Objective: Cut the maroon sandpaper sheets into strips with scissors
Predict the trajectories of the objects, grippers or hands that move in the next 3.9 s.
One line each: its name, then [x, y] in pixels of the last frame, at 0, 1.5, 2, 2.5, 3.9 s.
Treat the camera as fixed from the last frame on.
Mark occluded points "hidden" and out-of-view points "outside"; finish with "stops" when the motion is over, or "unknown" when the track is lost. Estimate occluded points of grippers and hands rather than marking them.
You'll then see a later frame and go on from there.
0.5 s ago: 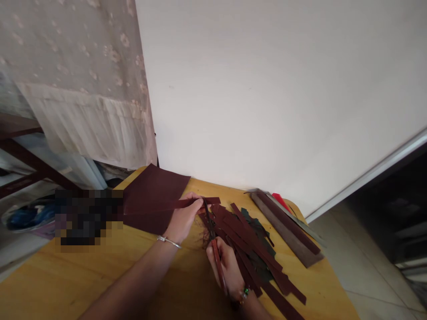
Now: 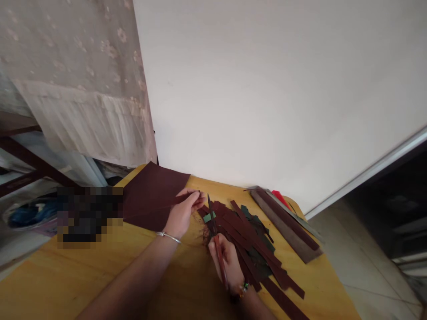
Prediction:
maroon sandpaper strip: [167, 204] [181, 190] [185, 193] stops

